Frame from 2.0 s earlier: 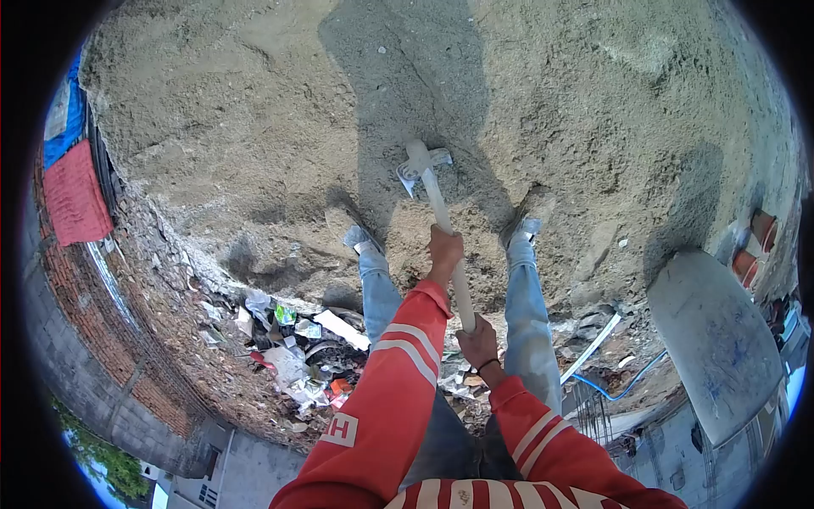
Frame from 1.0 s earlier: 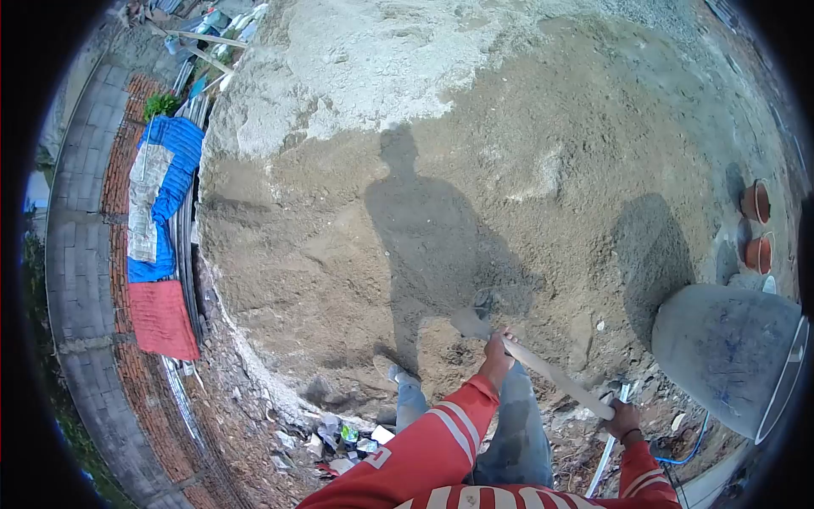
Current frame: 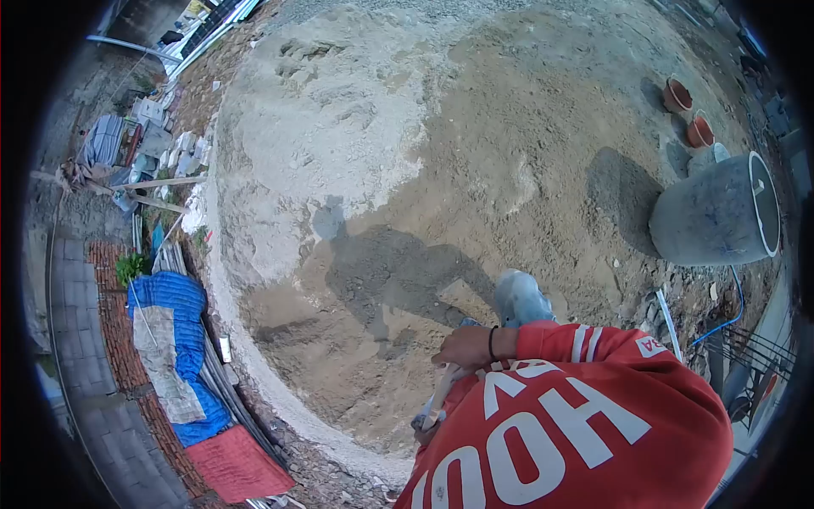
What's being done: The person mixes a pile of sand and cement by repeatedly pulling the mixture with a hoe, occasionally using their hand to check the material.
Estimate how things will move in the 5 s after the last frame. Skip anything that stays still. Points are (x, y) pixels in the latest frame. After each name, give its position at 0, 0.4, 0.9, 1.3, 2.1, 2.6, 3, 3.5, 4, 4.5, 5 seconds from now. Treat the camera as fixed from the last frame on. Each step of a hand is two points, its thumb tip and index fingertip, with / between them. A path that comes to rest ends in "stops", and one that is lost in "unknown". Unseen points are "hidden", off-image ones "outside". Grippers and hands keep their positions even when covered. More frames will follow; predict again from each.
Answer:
hoe with wooden handle and metal blade: (440, 392) (394, 351) (366, 219) (339, 162) (312, 102) (259, 73) (352, 113) (426, 82) (498, 64) (304, 88) (316, 100)
left hand: (412, 404)/(417, 406) (375, 364)/(380, 363) (348, 280)/(350, 282) (336, 225)/(339, 225) (311, 100)/(315, 106) (310, 26)/(309, 30) (377, 81)/(383, 87) (442, 55)/(447, 60) (524, 18)/(529, 21) (315, 72)/(317, 77) (332, 76)/(337, 77)
right hand: (459, 378)/(448, 363) (416, 298)/(419, 286) (367, 135)/(373, 134) (344, 85)/(345, 85) (334, 59)/(330, 65) (281, 55)/(279, 59) (366, 109)/(368, 107) (419, 102)/(419, 98) (505, 52)/(503, 52) (309, 90)/(304, 94) (329, 92)/(330, 91)

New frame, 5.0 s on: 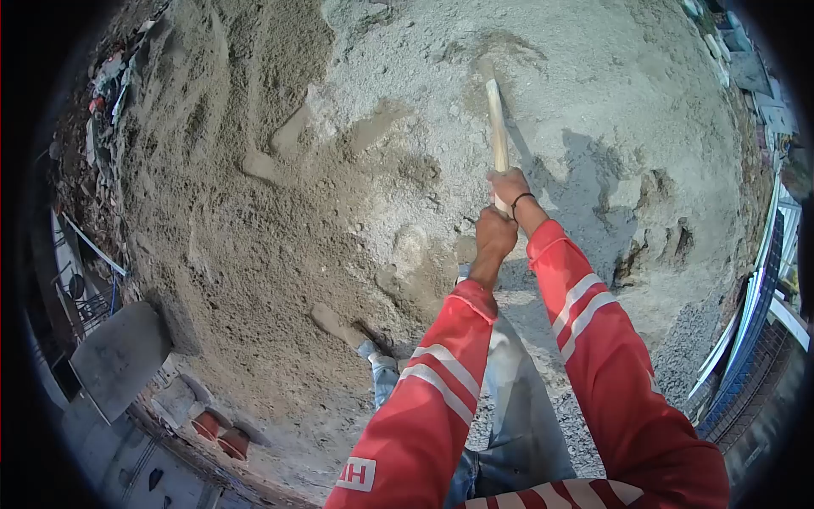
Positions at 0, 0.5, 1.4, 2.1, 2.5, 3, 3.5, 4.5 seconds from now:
hoe with wooden handle and metal blade: (499, 134) (350, 346) (351, 305) (534, 242) (459, 315) (293, 442) (398, 264) (489, 262)
left hand: (511, 214)/(501, 217) (332, 415)/(326, 403) (377, 409)/(374, 397) (536, 318)/(524, 313) (454, 382)/(442, 372) (289, 497)/(286, 493) (410, 387)/(405, 381) (482, 337)/(475, 343)
right hand: (488, 172)/(492, 178) (365, 270)/(370, 275) (332, 309)/(343, 296) (521, 269)/(523, 274) (465, 297)/(465, 301) (283, 432)/(287, 430) (376, 260)/(387, 252) (483, 266)/(484, 267)

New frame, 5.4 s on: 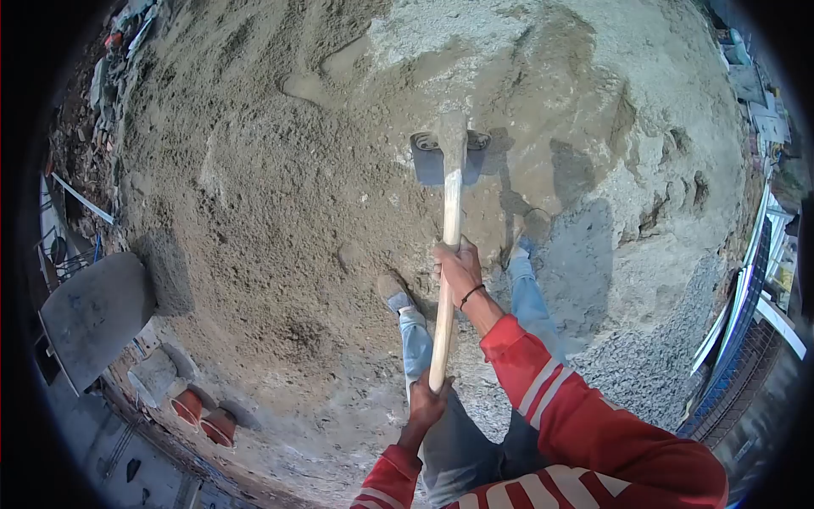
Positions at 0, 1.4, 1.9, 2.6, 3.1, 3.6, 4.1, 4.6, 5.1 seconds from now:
hoe with wooden handle and metal blade: (452, 229) (383, 334) (360, 352) (578, 222) (556, 254) (405, 330) (445, 273) (588, 140) (571, 187)
left hand: (451, 376)/(439, 366) (365, 423)/(358, 413) (347, 446)/(339, 439) (577, 300)/(571, 296) (560, 324)/(548, 319) (355, 435)/(347, 428) (410, 406)/(400, 398) (600, 210)/(592, 205) (567, 270)/(555, 261)
right hand: (435, 243)/(441, 242) (384, 282)/(387, 288) (346, 346)/(351, 343) (565, 225)/(567, 229) (539, 258)/(540, 262) (399, 308)/(399, 311) (433, 273)/(436, 273) (575, 160)/(583, 156) (553, 211)/(564, 211)

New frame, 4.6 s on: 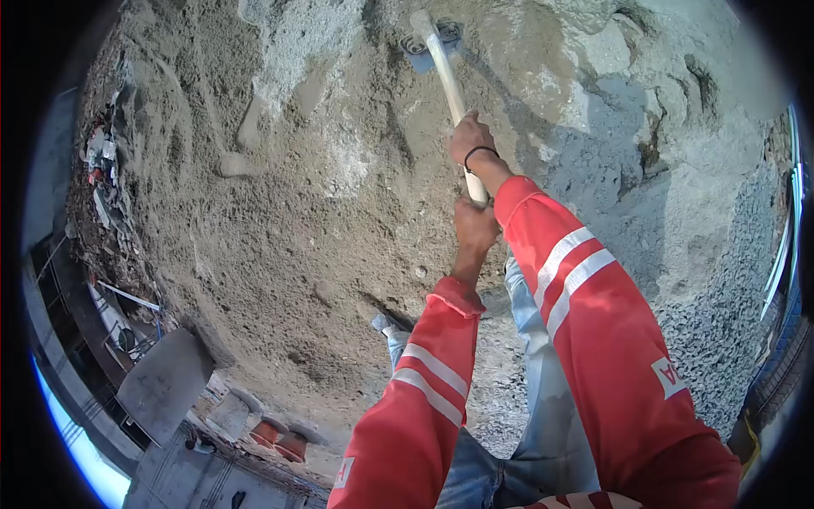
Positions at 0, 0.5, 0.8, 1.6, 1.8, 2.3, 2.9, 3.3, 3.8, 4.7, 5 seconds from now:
hoe with wooden handle and metal blade: (453, 95) (465, 169) (444, 276) (331, 418) (318, 446) (363, 324) (457, 276) (461, 343) (359, 411) (342, 296) (390, 326)
left hand: (504, 190)/(494, 184) (488, 283)/(473, 273) (465, 370)/(455, 365) (333, 480)/(330, 474) (328, 504)/(324, 498) (387, 418)/(382, 407) (477, 378)/(468, 365) (463, 425)/(455, 416) (351, 477)/(345, 465) (400, 370)/(395, 361) (438, 403)/(437, 399)
right hand: (451, 130)/(471, 116) (455, 208)/(478, 199) (441, 309)/(456, 305) (333, 387)/(339, 388) (309, 437)/(313, 435) (355, 304)/(366, 298) (461, 287)/(472, 272) (460, 352)/(472, 347) (362, 371)/(368, 370) (351, 317)/(360, 303) (406, 350)/(415, 339)

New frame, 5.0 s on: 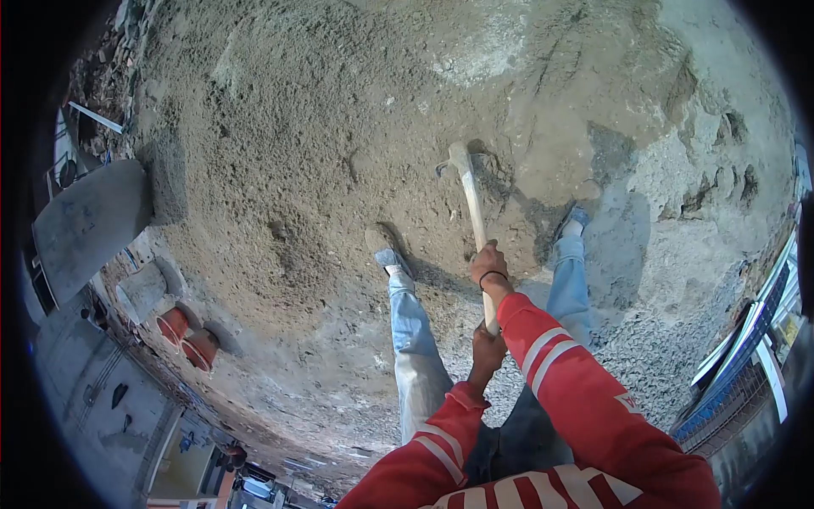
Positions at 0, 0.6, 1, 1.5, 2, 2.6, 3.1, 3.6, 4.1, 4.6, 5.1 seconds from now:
hoe with wooden handle and metal blade: (477, 219) (427, 276) (337, 288) (498, 75) (538, 163) (521, 271) (325, 311) (679, 144) (649, 252) (625, 271) (261, 357)
left hand: (508, 323)/(500, 319) (422, 362)/(420, 360) (317, 395)/(312, 386) (476, 209)/(468, 193) (513, 273)/(504, 247) (493, 342)/(483, 329) (272, 413)/(267, 406) (574, 291)/(574, 286) (633, 322)/(629, 322) (568, 350)/(565, 332) (229, 439)/(227, 429)
right hand: (476, 254)/(490, 246) (426, 270)/(432, 273) (321, 285)/(326, 285) (481, 85)/(493, 85) (518, 189)/(531, 190) (502, 275)/(502, 277) (313, 301)/(315, 303) (695, 162)/(695, 163) (635, 251)/(631, 256) (643, 230)/(635, 238) (262, 318)/(269, 317)

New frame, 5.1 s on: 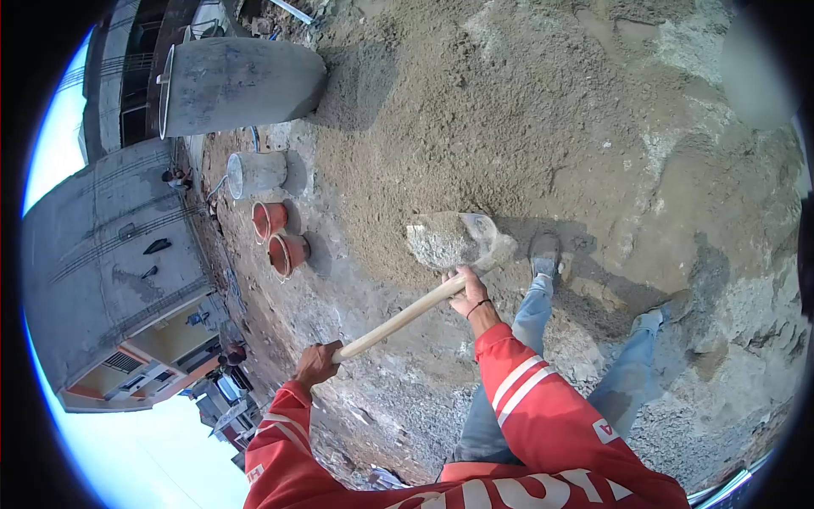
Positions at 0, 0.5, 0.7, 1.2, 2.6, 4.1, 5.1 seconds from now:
hoe with wooden handle and metal blade: (435, 296) (675, 312) (780, 370) (757, 329) (662, 339) (757, 330) (568, 296)
left hand: (337, 357)/(341, 347) (589, 318)/(601, 308) (722, 344)/(728, 342) (725, 345)/(727, 338) (577, 369)/(581, 358) (737, 340)/(739, 329) (465, 336)/(473, 324)
right hand: (458, 263)/(458, 265) (703, 295)/(699, 295) unknown

